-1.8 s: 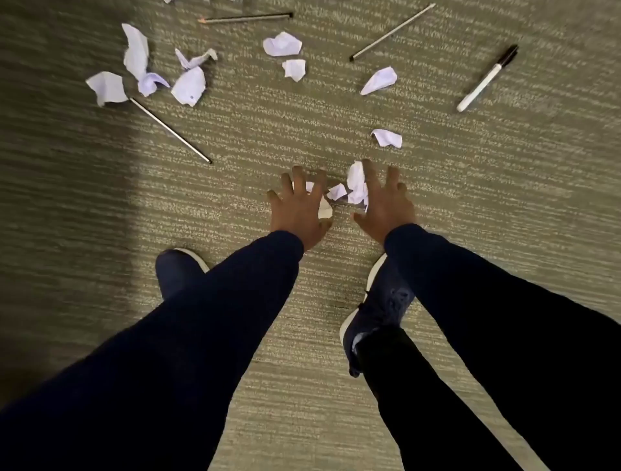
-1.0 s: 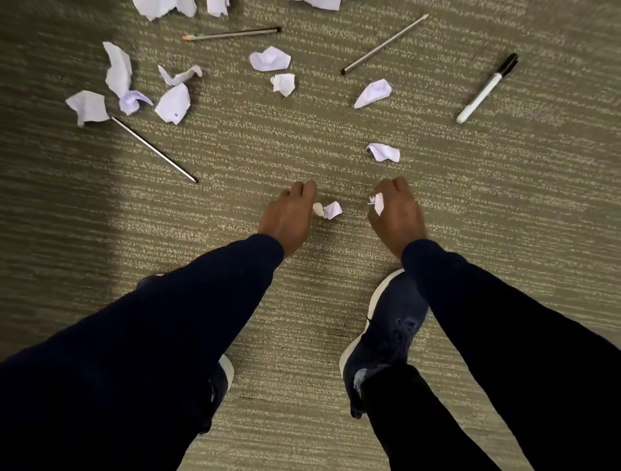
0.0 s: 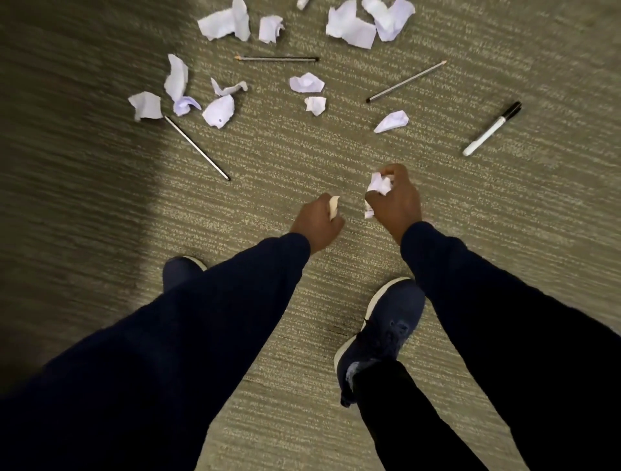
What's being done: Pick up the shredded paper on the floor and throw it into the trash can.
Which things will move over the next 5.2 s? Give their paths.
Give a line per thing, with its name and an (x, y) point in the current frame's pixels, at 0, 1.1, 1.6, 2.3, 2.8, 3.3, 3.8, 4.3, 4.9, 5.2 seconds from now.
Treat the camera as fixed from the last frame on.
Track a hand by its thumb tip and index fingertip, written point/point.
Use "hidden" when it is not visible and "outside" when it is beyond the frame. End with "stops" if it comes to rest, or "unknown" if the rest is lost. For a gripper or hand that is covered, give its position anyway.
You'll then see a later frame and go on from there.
cream and white paper scraps: (334, 206) outside outside hidden hidden hidden hidden hidden hidden hidden
bunch of white paper scraps: (377, 188) outside outside hidden hidden hidden hidden hidden hidden hidden
left hand: (337, 216)/(332, 212) outside outside outside outside (188, 197)/(214, 222) (329, 160)/(308, 137) (323, 113)/(330, 76) (299, 122)/(317, 105) (298, 123)/(316, 106)
right hand: (372, 194)/(380, 179) outside outside outside outside (310, 214)/(349, 155) (386, 153)/(402, 124) (382, 136)/(388, 123) (353, 43)/(365, 23) (350, 40)/(362, 6)

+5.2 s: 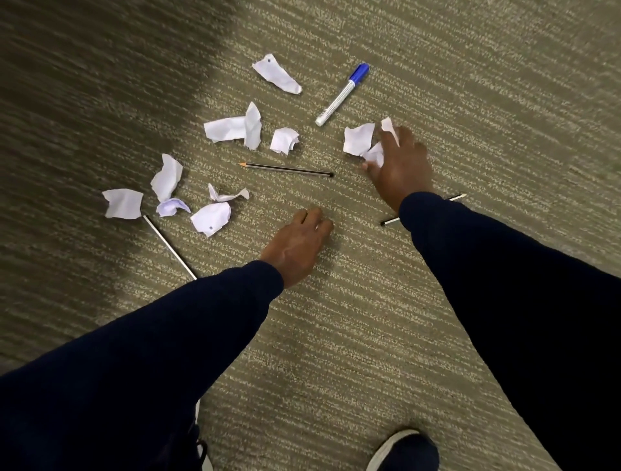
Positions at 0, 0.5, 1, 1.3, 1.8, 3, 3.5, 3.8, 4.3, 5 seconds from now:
small white paper scraps: hidden hidden (265, 301) outside outside hidden hidden hidden hidden hidden
bunch of large white paper scraps: (380, 146) (375, 183) (360, 228) (253, 372) outside outside hidden hidden hidden hidden
left hand: (302, 241)/(324, 224) (295, 245)/(316, 230) (258, 311)/(271, 299) outside outside outside outside unknown
right hand: (368, 163)/(383, 133) (382, 184)/(384, 178) (369, 215)/(376, 215) (250, 366)/(277, 336) outside outside outside unknown

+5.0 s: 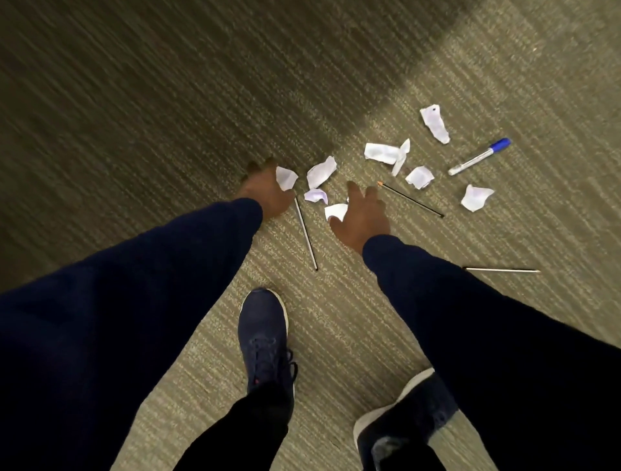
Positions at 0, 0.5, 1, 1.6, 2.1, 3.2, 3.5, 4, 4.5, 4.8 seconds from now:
white and lilac paper scraps: (309, 179) (309, 179) (323, 178) (328, 198) (311, 259) outside outside hidden hidden hidden
crumpled white paper scraps: (337, 212) (352, 206) (365, 224) (405, 219) (441, 236) outside outside hidden hidden hidden
left hand: (295, 189)/(277, 166) (277, 182)/(274, 174) (328, 202)/(336, 157) (328, 195)/(335, 197) (307, 279)/(335, 257) outside outside outside (133, 340)/(155, 336) (381, 280)/(367, 289)
right hand: (333, 218)/(350, 186) (354, 218)/(353, 201) (368, 224)/(367, 221) (397, 216)/(401, 219) (420, 235)/(410, 249) outside outside outside (188, 349)/(200, 357) (490, 331)/(459, 352)

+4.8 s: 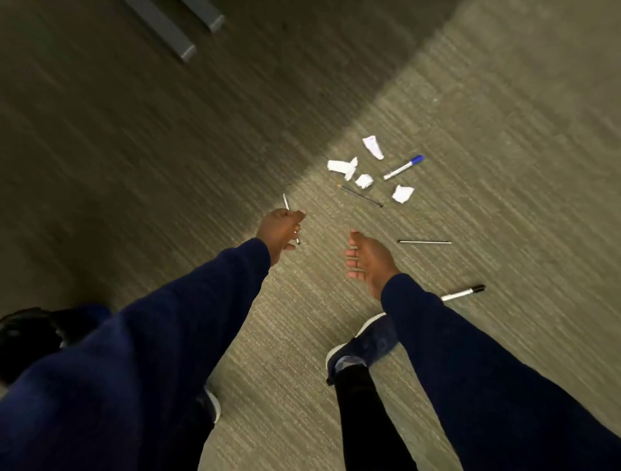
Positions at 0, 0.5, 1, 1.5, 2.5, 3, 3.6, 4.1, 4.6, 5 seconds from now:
long white paper scraps: (343, 168) (343, 168) (352, 166) (361, 172) (359, 167) (331, 183) (166, 259) (24, 355) (13, 364) hidden
pair of white paper scraps: (402, 194) (402, 194) (405, 186) (383, 183) (385, 204) (377, 193) (202, 242) (24, 328) (27, 342) hidden
left hand: (304, 210)/(302, 218) (356, 187)/(344, 179) (356, 175)/(357, 153) (347, 170)/(355, 163) (354, 162)/(356, 163) (328, 179)/(327, 179) (156, 261)/(154, 260) (11, 362)/(7, 361) (1, 365)/(3, 363) (46, 346)/(48, 347)
right hand: (350, 230)/(343, 245) (388, 197)/(401, 200) (366, 176)/(405, 184) (379, 184)/(394, 183) (382, 200)/(385, 202) (372, 189)/(377, 194) (181, 248)/(193, 248) (7, 342)/(10, 330) (15, 364)/(18, 339) (67, 343)/(83, 318)

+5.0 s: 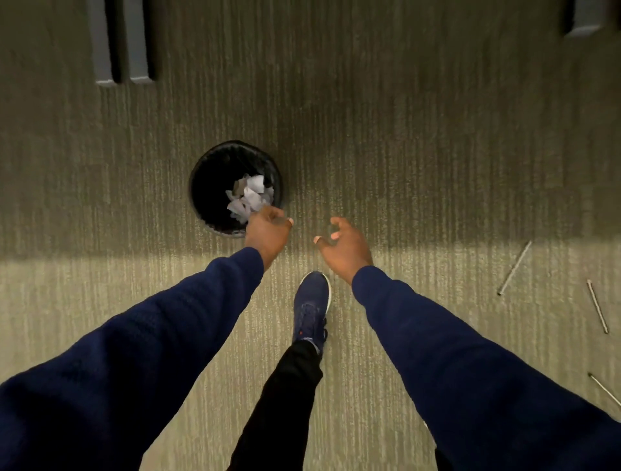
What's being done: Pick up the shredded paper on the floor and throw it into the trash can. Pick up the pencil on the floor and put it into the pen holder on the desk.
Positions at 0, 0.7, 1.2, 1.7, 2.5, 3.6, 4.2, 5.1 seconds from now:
black and silver striped pencil: (515, 268) (515, 268) (515, 268) (512, 267) (605, 314) outside hidden hidden
dark pencil with orange tip: (598, 307) (598, 307) (598, 307) (598, 307) (597, 310) outside hidden hidden
striped pencil with pale tip: (605, 389) (605, 389) (605, 389) (610, 398) (594, 385) outside hidden hidden
left hand: (290, 219)/(283, 217) outside/(617, 337) (617, 377)/(600, 363) (520, 272)/(505, 260) (605, 313)/(605, 312) outside unknown
right hand: (316, 236)/(331, 218) outside outside outside/(609, 407) (604, 384)/(598, 388) outside unknown

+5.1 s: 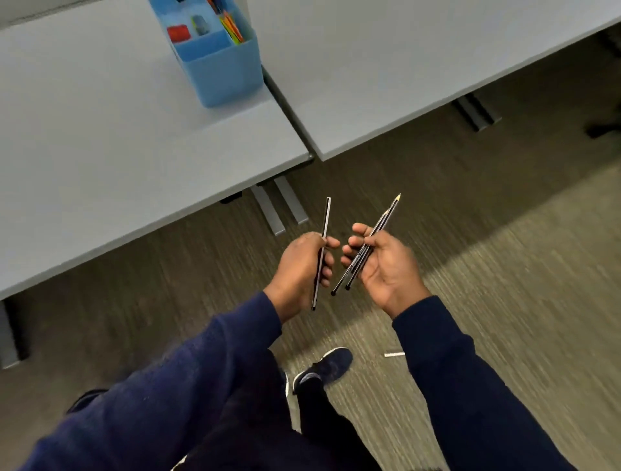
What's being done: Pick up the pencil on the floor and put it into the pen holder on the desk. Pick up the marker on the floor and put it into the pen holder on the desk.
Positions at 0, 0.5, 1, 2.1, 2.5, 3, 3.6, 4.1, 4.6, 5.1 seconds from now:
black and silver striped pencil: (321, 253) (236, 123) outside (206, 12) (202, 2) (209, 18) hidden hidden hidden hidden
dark pencil with orange tip: (367, 249) (288, 110) outside outside (207, 0) (215, 17) hidden hidden hidden hidden
striped pencil with pale tip: (367, 244) (296, 94) outside (210, 0) (211, 2) (220, 17) hidden hidden hidden hidden
left hand: (322, 240)/(339, 245) (237, 114)/(261, 116) outside (209, 27)/(212, 19) (226, 20)/(220, 13) (343, 109)/(340, 106) (456, 343)/(449, 332) (478, 366)/(470, 356) (430, 388)/(425, 380) (403, 373)/(409, 365)
right hand: (365, 239)/(352, 228) (296, 90)/(284, 86) outside (231, 13)/outside (258, 23)/outside (363, 128)/(367, 108) (534, 430)/(534, 420) outside/(541, 467) (472, 470)/(471, 469) (432, 458)/outside

